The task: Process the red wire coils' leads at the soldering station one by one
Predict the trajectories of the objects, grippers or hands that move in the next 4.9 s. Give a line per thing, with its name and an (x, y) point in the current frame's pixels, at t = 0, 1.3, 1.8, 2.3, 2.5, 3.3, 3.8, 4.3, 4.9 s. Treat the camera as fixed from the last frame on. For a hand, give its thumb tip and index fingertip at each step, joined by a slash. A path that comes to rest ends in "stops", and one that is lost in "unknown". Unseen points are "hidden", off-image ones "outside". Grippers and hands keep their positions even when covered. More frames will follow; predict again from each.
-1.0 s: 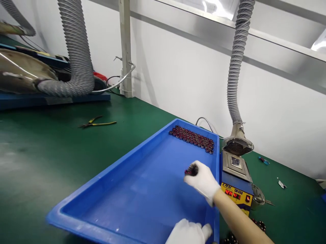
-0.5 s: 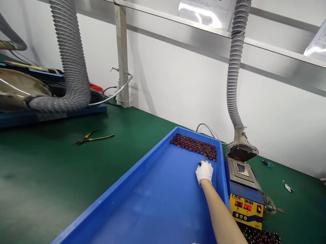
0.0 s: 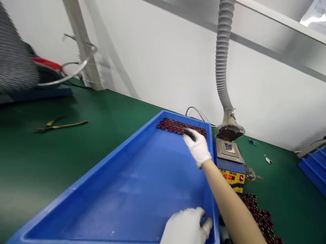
red wire coil: hidden (257, 186) (250, 183) (245, 181) (245, 179) (244, 181) (245, 185) (240, 187) (239, 183)
left hand: (207, 221)/(203, 220) (254, 190)/(256, 176) (241, 188)/(244, 177) (242, 182)/(241, 172) (234, 181)/(245, 172) (237, 188)/(246, 179) (243, 189)/(250, 186) (234, 182)/(244, 181) (243, 195)/(251, 177)
right hand: (186, 140)/(186, 134) (270, 196)/(253, 176) (265, 175)/(253, 174) unknown

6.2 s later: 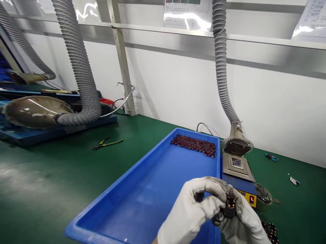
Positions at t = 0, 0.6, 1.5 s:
red wire coil: (229, 207) (231, 194) (227, 203)
left hand: (221, 202)/(225, 207) (216, 191)/(219, 194) (216, 190)/(215, 176)
right hand: (234, 203)/(226, 195) (230, 201)/(238, 196) (220, 210)/(230, 216)

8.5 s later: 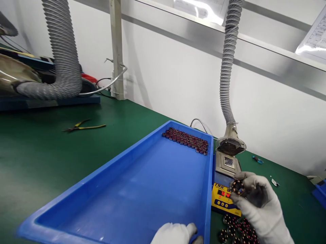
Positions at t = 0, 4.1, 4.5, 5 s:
red wire coil: (237, 188) (195, 154) hidden hidden
right hand: (235, 193)/(243, 188) (192, 150)/(194, 149) (227, 211)/(224, 207) (240, 204)/(234, 196)

